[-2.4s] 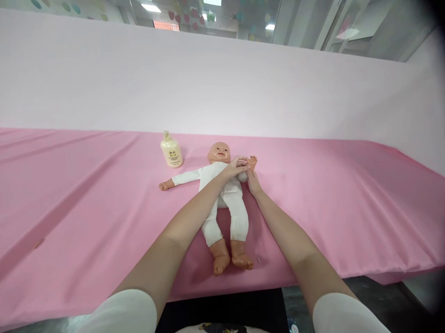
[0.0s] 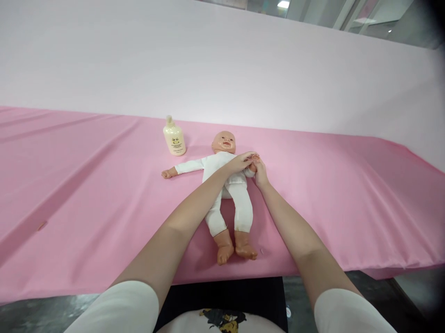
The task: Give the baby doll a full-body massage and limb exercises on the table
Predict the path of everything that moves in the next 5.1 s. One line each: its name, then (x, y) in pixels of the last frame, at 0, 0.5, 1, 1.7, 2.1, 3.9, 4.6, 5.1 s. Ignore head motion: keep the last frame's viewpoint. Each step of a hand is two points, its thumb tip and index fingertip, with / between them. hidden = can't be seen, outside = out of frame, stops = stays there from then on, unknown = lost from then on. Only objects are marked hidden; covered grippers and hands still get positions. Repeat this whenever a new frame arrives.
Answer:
left hand: (254, 161)/(259, 158) (256, 158)/(258, 160) (251, 159)/(260, 157) (253, 157)/(256, 159) (252, 155)/(255, 157) (255, 159)/(253, 163) stops
right hand: (254, 158)/(248, 157) (258, 155)/(248, 163) (254, 156)/(246, 161) (244, 165)/(244, 161) (242, 166)/(243, 160) (255, 156)/(249, 159) (253, 157)/(254, 162) (248, 160)/(248, 165)

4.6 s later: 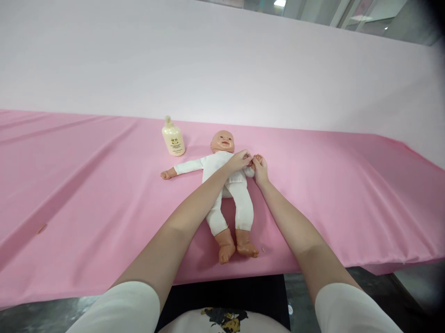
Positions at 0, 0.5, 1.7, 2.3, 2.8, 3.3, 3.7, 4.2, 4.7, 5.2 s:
left hand: (252, 158)/(250, 159) (254, 158)/(253, 160) (257, 158)/(255, 161) (257, 163)/(258, 161) (255, 159)/(256, 161) (253, 159)/(259, 158) (253, 159)/(259, 159) (257, 161)/(258, 159) (254, 170)/(257, 163) (250, 168)/(261, 159)
right hand: (253, 155)/(253, 160) (247, 159)/(247, 164) (252, 157)/(246, 158) (246, 163)/(244, 158) (245, 162)/(244, 158) (250, 159)/(246, 160) (253, 156)/(244, 162) (260, 155)/(245, 157) (252, 156)/(246, 159) (246, 161)/(245, 160)

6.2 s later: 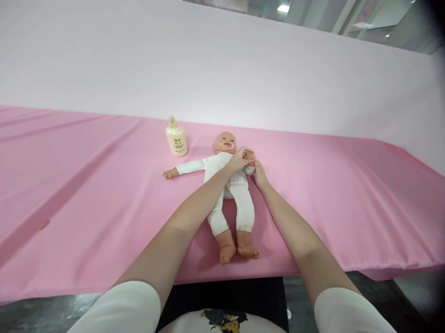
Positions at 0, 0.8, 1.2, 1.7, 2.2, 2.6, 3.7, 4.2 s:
left hand: (253, 162)/(252, 153) (254, 157)/(256, 155) (252, 155)/(251, 157) (253, 153)/(249, 157) (251, 156)/(249, 162) (257, 162)/(250, 162) (257, 159)/(249, 166) (250, 158)/(251, 161)

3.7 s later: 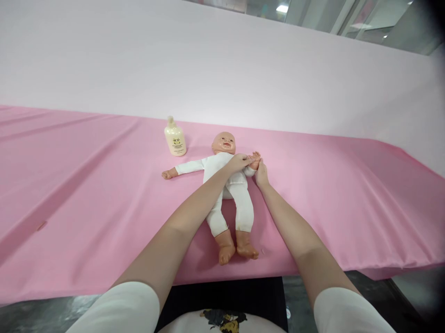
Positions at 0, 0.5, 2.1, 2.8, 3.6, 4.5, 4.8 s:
left hand: (256, 159)/(248, 166) (249, 158)/(250, 161) (255, 165)/(255, 163) (251, 161)/(254, 157) (249, 162)/(255, 158) stops
right hand: (261, 157)/(249, 154) (247, 162)/(248, 154) unknown

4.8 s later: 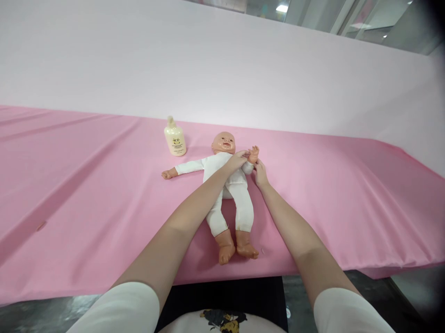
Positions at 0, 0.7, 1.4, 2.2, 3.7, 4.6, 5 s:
left hand: (247, 161)/(253, 156) (246, 161)/(252, 156) (254, 159)/(253, 158) (252, 163)/(253, 155) (235, 151)/(238, 149) (192, 168)/(199, 165) (177, 159)/(179, 156)
right hand: (253, 162)/(248, 157) (252, 162)/(248, 156) (256, 158)/(248, 152) (253, 160)/(250, 151) (249, 163)/(265, 153) (249, 165)/(254, 159) (250, 167)/(253, 159)

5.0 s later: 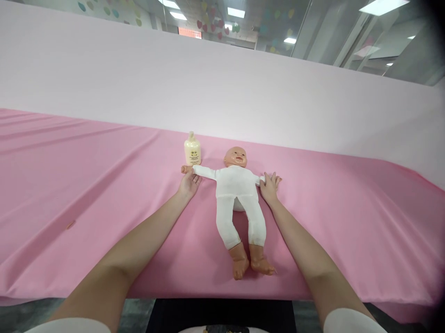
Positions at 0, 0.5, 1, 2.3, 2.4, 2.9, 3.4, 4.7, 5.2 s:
left hand: (194, 169)/(196, 167) (212, 177)/(210, 172) (219, 184)/(220, 182) (220, 193)/(220, 191) (221, 193)/(220, 191) (221, 194)/(220, 192) (222, 191)/(220, 192) (220, 189)/(221, 182) (219, 186)/(220, 182)
right hand: (261, 181)/(264, 174) (234, 180)/(228, 174) (221, 190)/(212, 180) (221, 192)/(219, 192) (221, 192)/(219, 192) (221, 192)/(220, 192) (221, 191)/(217, 188) (221, 188)/(215, 183) (221, 189)/(216, 183)

